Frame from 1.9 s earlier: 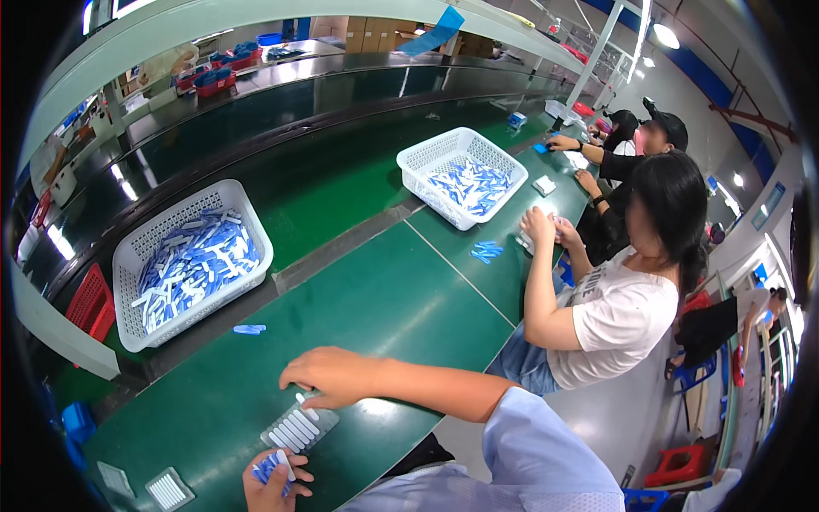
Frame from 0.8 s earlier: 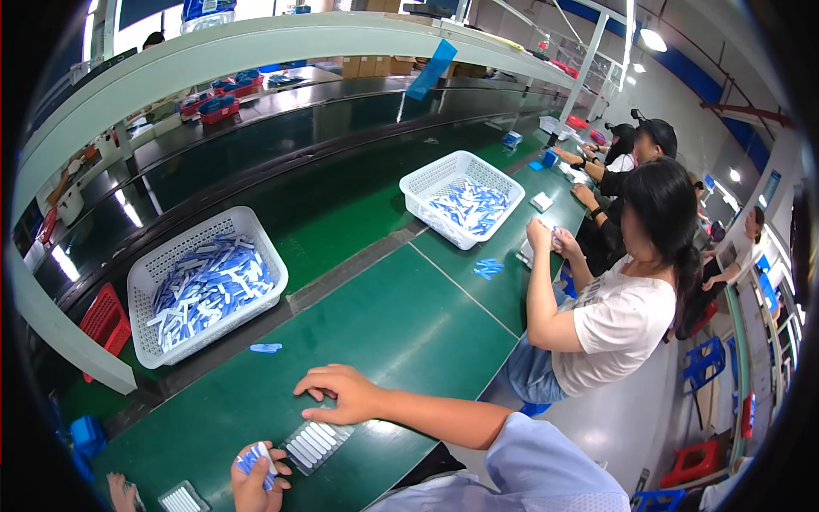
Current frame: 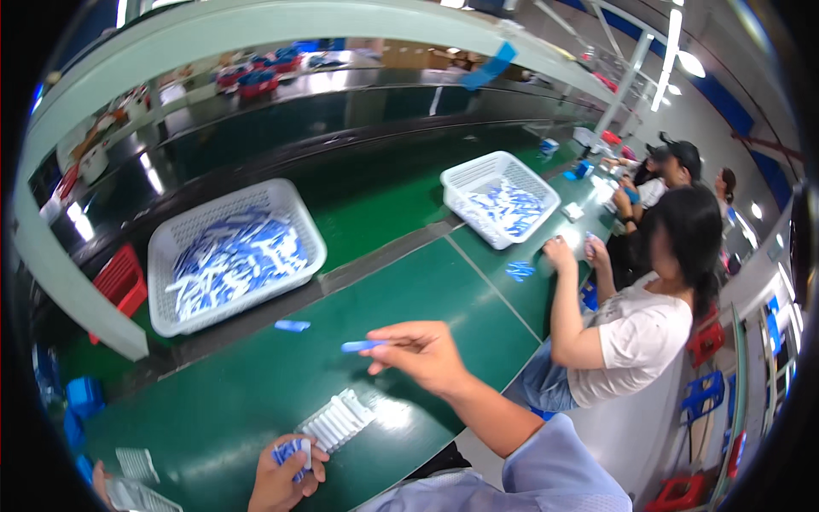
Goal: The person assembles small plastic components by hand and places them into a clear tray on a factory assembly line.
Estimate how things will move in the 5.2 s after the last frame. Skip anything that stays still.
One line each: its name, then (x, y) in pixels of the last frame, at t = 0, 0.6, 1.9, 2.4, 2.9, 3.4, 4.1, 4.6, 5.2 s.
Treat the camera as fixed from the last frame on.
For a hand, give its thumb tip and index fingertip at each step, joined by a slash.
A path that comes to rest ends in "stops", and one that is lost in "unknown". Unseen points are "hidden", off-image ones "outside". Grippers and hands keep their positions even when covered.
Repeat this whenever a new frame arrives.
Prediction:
bunch of blue and white plastic pieces: (292, 456) (291, 451) (276, 452) (267, 442) (211, 497) (223, 503) outside outside hidden
clear slotted plastic tray: (335, 421) (335, 421) (337, 422) (328, 416) (301, 422) (188, 457) (173, 460) stops
clear slotted plastic tray: hidden (160, 504) (160, 504) (160, 504) (160, 504) (160, 504) (160, 504) outside (218, 469)
clear slotted plastic tray: (137, 465) (137, 465) (137, 465) (137, 465) (137, 465) (137, 465) (137, 463) (160, 509) (221, 463)
small blue and white plastic piece: (362, 346) (383, 344) hidden hidden hidden hidden hidden hidden hidden
left hand: (307, 452)/(316, 441) (299, 446)/(309, 435) (286, 445)/(297, 436) (275, 434)/(280, 423) (212, 489)/(205, 477) (228, 501)/(210, 488) outside outside outside
right hand: (378, 351)/(368, 335) (398, 348)/(393, 338) (382, 451)/(364, 427) (358, 428)/(335, 396) (342, 430)/(326, 397) (227, 459)/(197, 429) (159, 472)/(122, 436) outside/(133, 486) (252, 472)/(186, 426)

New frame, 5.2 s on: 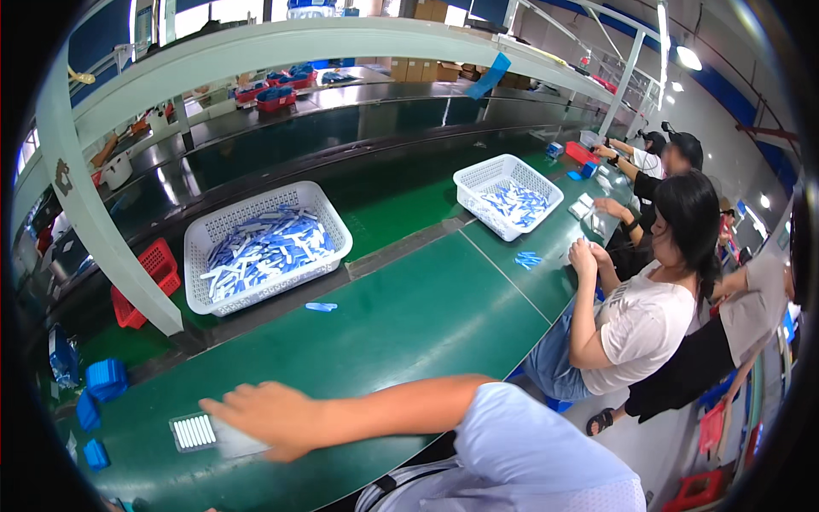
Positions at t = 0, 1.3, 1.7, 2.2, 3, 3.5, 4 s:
bunch of blue and white plastic pieces: hidden (333, 469) (359, 470) (332, 477) (317, 481) (318, 488) (317, 492)
clear slotted plastic tray: (241, 442) (300, 430) stops
clear slotted plastic tray: (246, 433) (352, 402) stops
small blue and white plastic piece: hidden hidden (364, 457) (348, 397) (299, 420) (281, 433) (277, 443)
left hand: outside (337, 459)/(338, 445) (372, 466)/(379, 453) (342, 468)/(344, 455) (321, 473)/(323, 460) (321, 478)/(322, 463) (317, 482)/(319, 465)
right hand: (275, 446)/(213, 398) (366, 422)/(346, 397) (375, 460)/(361, 452) (364, 384)/(363, 387) (317, 415)/(308, 412) (284, 429)/(272, 420) (312, 473)/(302, 466)

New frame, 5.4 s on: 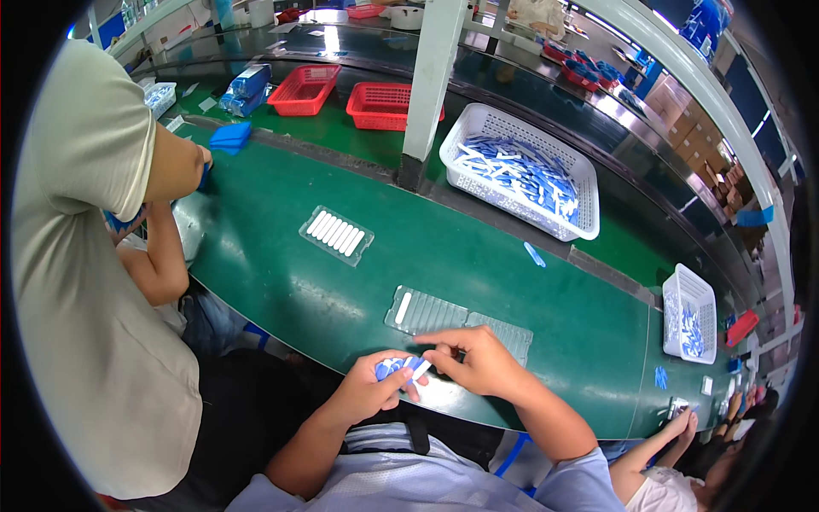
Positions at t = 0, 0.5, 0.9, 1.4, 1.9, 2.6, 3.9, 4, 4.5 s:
bunch of blue and white plastic pieces: (401, 370) (365, 343) (353, 315) (360, 291) (371, 311) (361, 299) (352, 318) stops
small blue and white plastic piece: (421, 366) (448, 318) (439, 317) (415, 313) stops
small blue and white plastic piece: hidden hidden hidden hidden (396, 311) (421, 286) (421, 313) stops
left hand: (412, 370)/(423, 365) (378, 342)/(384, 332) (366, 313)/(370, 303) (370, 290)/(378, 280) (381, 315)/(389, 310) (378, 304)/(387, 295) (365, 315)/(373, 306) (363, 318)/(371, 308) (370, 323)/(377, 309)
right hand: (434, 354)/(424, 344) (465, 327)/(464, 312) (458, 317)/(454, 305) (419, 316)/(416, 294) (399, 318)/(401, 304) (444, 272)/(433, 275) (429, 348)/(434, 337) (432, 356)/(435, 342) (420, 375)/(425, 357)

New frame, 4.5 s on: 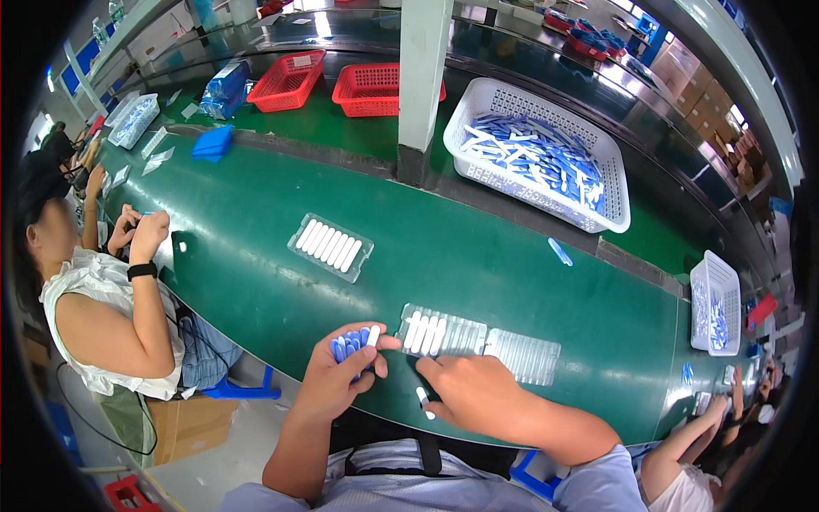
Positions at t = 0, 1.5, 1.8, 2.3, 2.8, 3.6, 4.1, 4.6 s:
bunch of blue and white plastic pieces: (353, 343) (345, 342) (390, 374) (394, 365) (384, 368) (369, 360) (372, 364) (382, 384)
small blue and white plastic piece: (425, 403) (437, 337) stops
small blue and white plastic piece: hidden (424, 381) (460, 304) (450, 332) (441, 340) stops
small blue and white plastic piece: hidden hidden hidden hidden hidden (454, 320) (468, 342) (452, 341)
left hand: (374, 348)/(381, 329) (361, 346)/(373, 325) (397, 377)/(409, 352) (407, 376)/(417, 344) (406, 372)/(409, 356) (385, 366)/(390, 335) (385, 367)/(393, 345) (394, 378)/(411, 361)
right hand: (434, 400)/(438, 380) (447, 375)/(444, 367) (470, 313)/(469, 315) (459, 331)/(453, 325) (449, 333)/(451, 291) (480, 320)/(470, 313) (481, 338)/(481, 335) (455, 337)/(458, 305)

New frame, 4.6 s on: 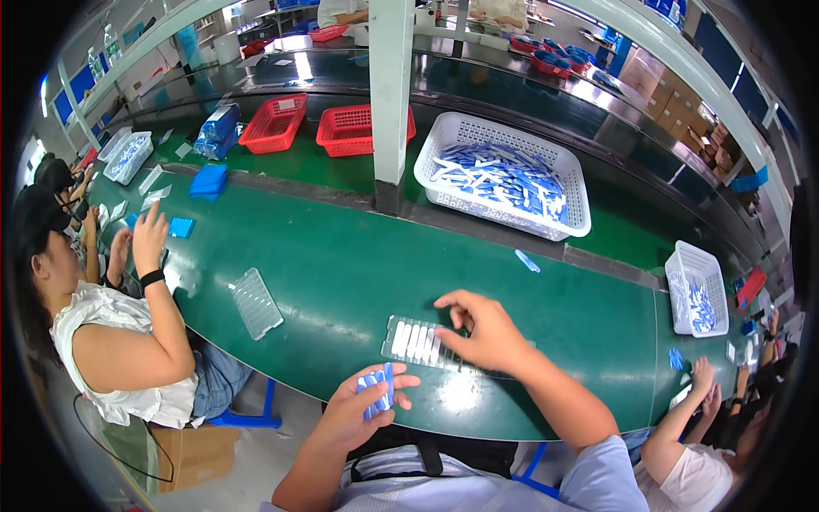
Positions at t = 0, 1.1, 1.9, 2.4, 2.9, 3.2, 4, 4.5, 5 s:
bunch of blue and white plastic pieces: (376, 389) (398, 402) (392, 398) (412, 402) (415, 401) (413, 403) (420, 409) (403, 402) (415, 406)
small blue and white plastic piece: hidden (412, 395) (454, 348) stops
small blue and white plastic piece: hidden hidden hidden (432, 394) (440, 388) (450, 376) (477, 354) stops
small blue and white plastic piece: hidden hidden hidden hidden hidden hidden (451, 404) (483, 355) (485, 355)
left hand: (387, 382)/(401, 368) (405, 412)/(425, 385) (406, 405)/(421, 381) (427, 410)/(439, 396) (432, 407)/(441, 400) (436, 411)/(441, 400) (439, 415)/(449, 400) (419, 415)/(433, 392) (443, 413)/(448, 388)
right hand: (439, 342)/(439, 314) (424, 394)/(423, 382) (460, 341)/(456, 319) (433, 399)/(429, 387) (449, 386)/(448, 380) (467, 375)/(466, 371) (460, 404)/(460, 394) (483, 380)/(491, 360) (484, 390)/(483, 387)

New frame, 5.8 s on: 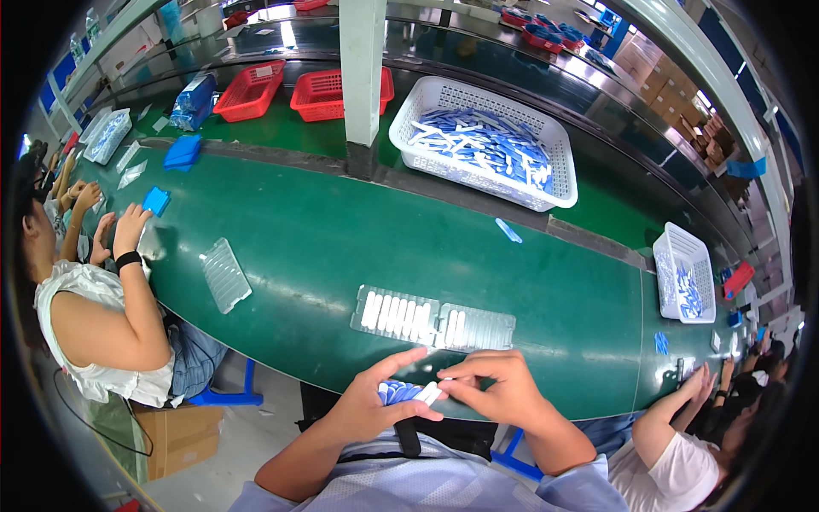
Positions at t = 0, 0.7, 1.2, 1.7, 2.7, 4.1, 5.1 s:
bunch of blue and white plastic pieces: (406, 393) (403, 394) (397, 388) (401, 378) (403, 373) (412, 368) (422, 366)
small blue and white plastic piece: (435, 389) (431, 393) (430, 398) (431, 379) (468, 331) stops
left hand: (427, 408)/(428, 356) (429, 410)/(426, 352) (421, 399)/(431, 387) (425, 386)/(429, 380) (430, 377)/(433, 368) (432, 371)/(438, 363) (444, 368)/(449, 361)
right hand: (448, 381)/(445, 376) (437, 397)/(431, 387) (442, 399)/(438, 387) (440, 382)/(438, 368) (459, 351)/(460, 331) (487, 332)/(484, 313) (504, 341)/(512, 338)

